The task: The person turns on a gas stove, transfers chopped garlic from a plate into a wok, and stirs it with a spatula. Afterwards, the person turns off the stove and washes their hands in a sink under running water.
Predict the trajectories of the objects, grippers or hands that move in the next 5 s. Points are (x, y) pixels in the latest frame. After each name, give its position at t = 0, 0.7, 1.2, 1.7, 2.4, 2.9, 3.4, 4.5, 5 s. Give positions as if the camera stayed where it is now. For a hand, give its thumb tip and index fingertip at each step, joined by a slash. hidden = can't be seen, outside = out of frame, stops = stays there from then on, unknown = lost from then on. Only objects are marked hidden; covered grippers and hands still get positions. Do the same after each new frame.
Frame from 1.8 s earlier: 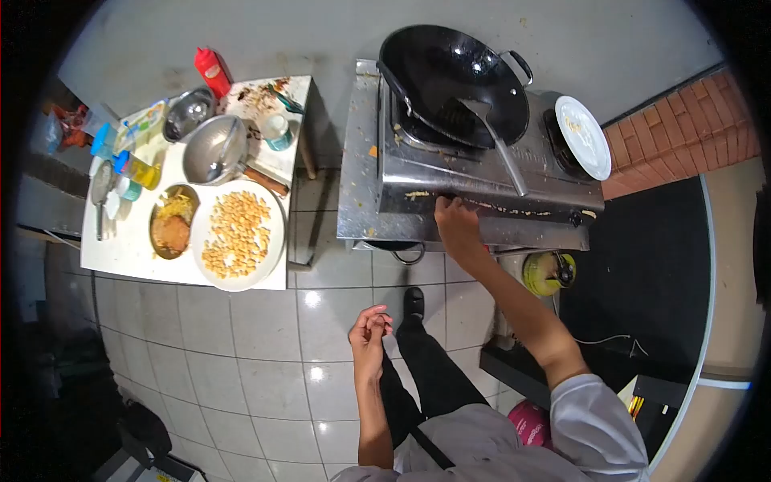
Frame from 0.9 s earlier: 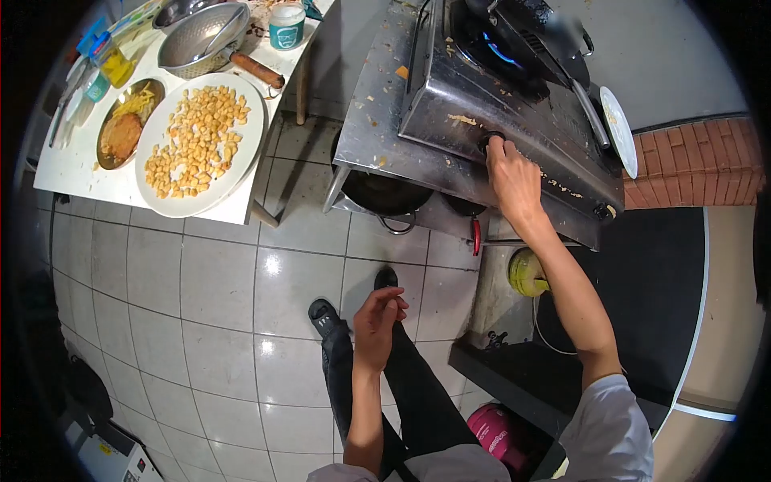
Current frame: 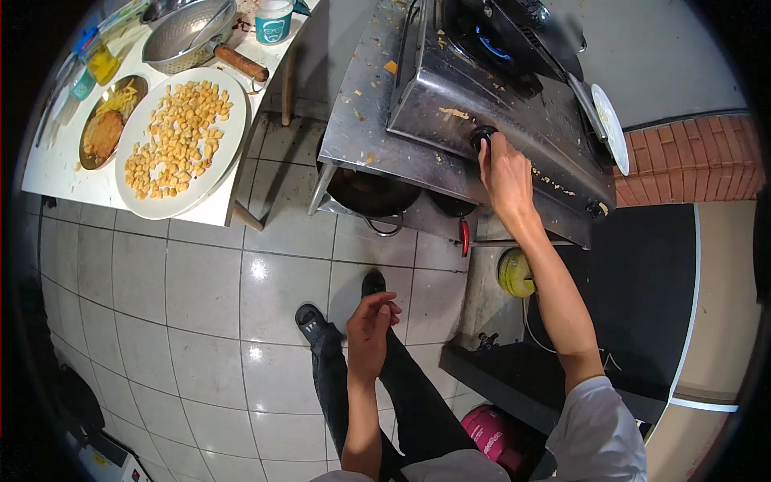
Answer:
large white plate: (610, 128) (610, 128) (610, 128) (611, 130) (628, 129) (629, 77) (614, 47) (600, 67) (611, 61)
chopped garlic: hidden hidden (602, 115) (602, 115) (620, 111) (624, 60) (611, 32) (623, 44) (590, 9)
left hand: (387, 306)/(394, 295) (397, 305)/(402, 294) (620, 257)/(616, 247) (615, 133)/(601, 115) (622, 112)/(612, 103) (615, 74)/(598, 61) (602, 56)/(582, 48) (625, 52)/(624, 47) (590, 4)/(591, 2)
right hand: (484, 143)/(493, 148) (488, 144)/(501, 149) (614, 227)/(608, 228) (625, 165)/(620, 169) (643, 159)/(635, 157) (660, 98)/(656, 91) (652, 66)/(650, 61) (638, 97)/(625, 97) (645, 93)/(636, 90)

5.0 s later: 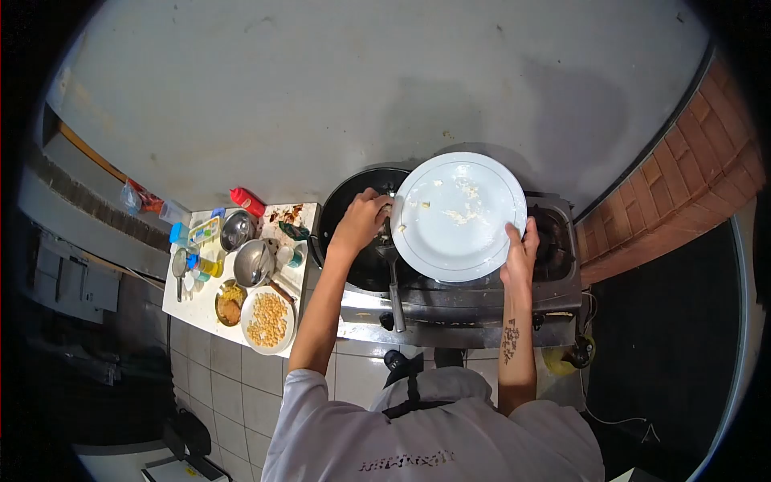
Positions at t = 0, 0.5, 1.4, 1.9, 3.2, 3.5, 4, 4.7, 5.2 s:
large white plate: (459, 217) (462, 219) (483, 221) (445, 243) (173, 330) (165, 316) (174, 295) (170, 289) (170, 289)
left hand: (387, 212)/(393, 201) (394, 215)/(398, 208) (375, 208)/(374, 202) (329, 261)/(351, 256) (161, 352)/(163, 350) (154, 332)/(155, 329) (162, 298)/(165, 294) (153, 280)/(156, 281) (159, 313)/(161, 319)
right hand: (508, 223)/(516, 211) (507, 227)/(516, 216) (529, 230)/(538, 218) (507, 243)/(515, 226) (183, 323)/(189, 314) (171, 314)/(180, 306) (174, 297)/(183, 298) (175, 315)/(177, 317) (196, 361)/(197, 367)

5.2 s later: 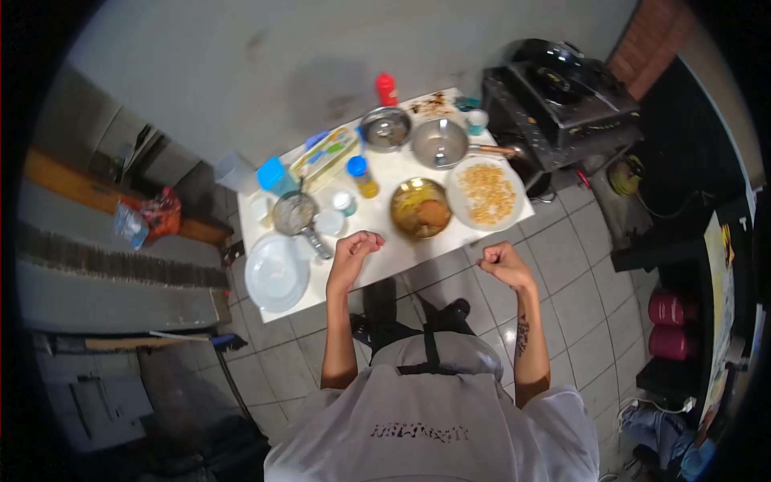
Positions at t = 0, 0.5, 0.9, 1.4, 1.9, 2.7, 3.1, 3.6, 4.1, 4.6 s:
steel saucepan with wooden handle and spoon: (440, 143) (440, 143) (440, 143) (440, 143) (440, 143) (465, 128) (445, 162) (355, 245) (286, 293) (254, 291)
left hand: (373, 236)/(377, 248) (556, 203)/(552, 192) (623, 170)/(620, 171) (568, 134)/(567, 138) (494, 144)/(498, 150) (524, 150)/(518, 152) (523, 188)/(517, 189) (451, 252)/(439, 249) (355, 315)/(353, 310) (292, 325)/(298, 320)
right hand: (478, 266)/(493, 268) (603, 250)/(606, 243) (632, 210)/(634, 210) (608, 151)/(609, 153) (587, 162)/(586, 166) (573, 172)/(572, 176) (540, 177)/(539, 179) (498, 219)/(497, 221) (421, 278)/(425, 278) (403, 274)/(407, 276)

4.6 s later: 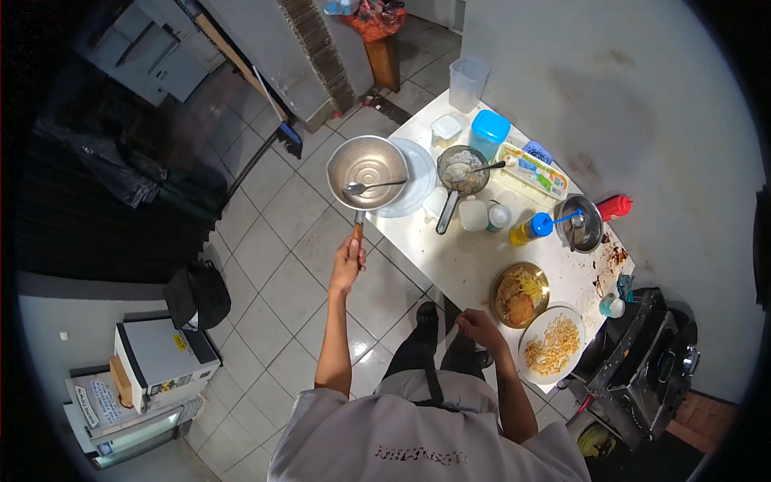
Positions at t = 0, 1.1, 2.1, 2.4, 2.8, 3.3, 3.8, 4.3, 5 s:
steel saucepan with wooden handle and spoon: (367, 174) (392, 172) stops
slotted metal spatula: (662, 401) (662, 401) (662, 401) (661, 402) (672, 400) (675, 393) (679, 388) (690, 386) (684, 377)
left hand: (358, 239)/(365, 238) (364, 208)/(365, 209) (635, 414)/(636, 410) (671, 373)/(670, 367) stops
right hand: (459, 319)/(457, 322) (504, 325)/(498, 336) (618, 451)/(616, 446) (654, 423)/(657, 423) (668, 418)/(667, 418) (675, 408)/(672, 410) (680, 403)/(678, 402) (689, 404)/(693, 397) (700, 379)/(698, 379)

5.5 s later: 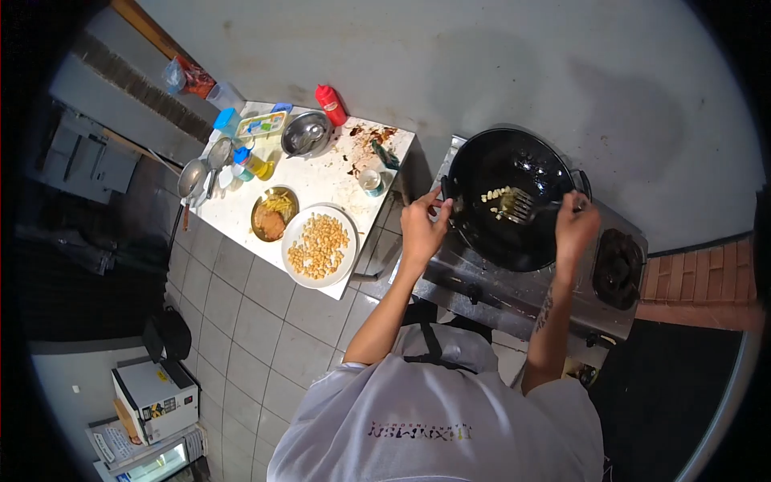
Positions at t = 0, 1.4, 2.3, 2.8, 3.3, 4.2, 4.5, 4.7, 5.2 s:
slotted metal spatula: (542, 207) (554, 199) (527, 218) (542, 222) (555, 220) (535, 198) (562, 204) (549, 205) (575, 212)
right hand: (572, 189)/(571, 198) (579, 194)/(573, 204) (553, 224)/(551, 221) (566, 226)/(564, 225) (576, 225)/(574, 225) (546, 199)/(546, 202) (581, 208)/(579, 210) (561, 206)/(560, 210) (580, 212)/(581, 214)

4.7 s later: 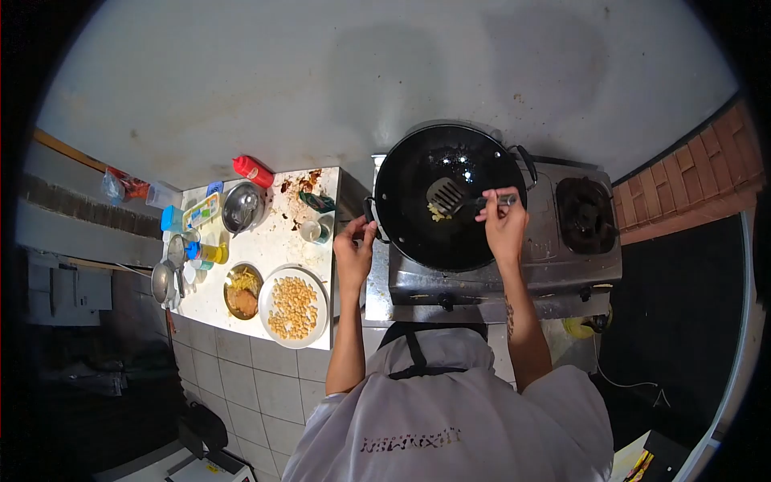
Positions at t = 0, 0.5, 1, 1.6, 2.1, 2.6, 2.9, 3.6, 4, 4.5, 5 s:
slotted metal spatula: (472, 200) (500, 199) (471, 201) (485, 213) (501, 203) (497, 199) (484, 203) (464, 204) (493, 198) (478, 213) (497, 203)
right hand: (490, 192)/(491, 196) (511, 191)/(513, 193) (482, 211)/(483, 201) (508, 214)/(507, 211) (522, 201)/(520, 203) (509, 196)/(511, 197) (498, 200)/(500, 200) (483, 201)/(481, 201) (515, 192)/(514, 196) (500, 209)/(501, 212) (509, 193)/(512, 194)

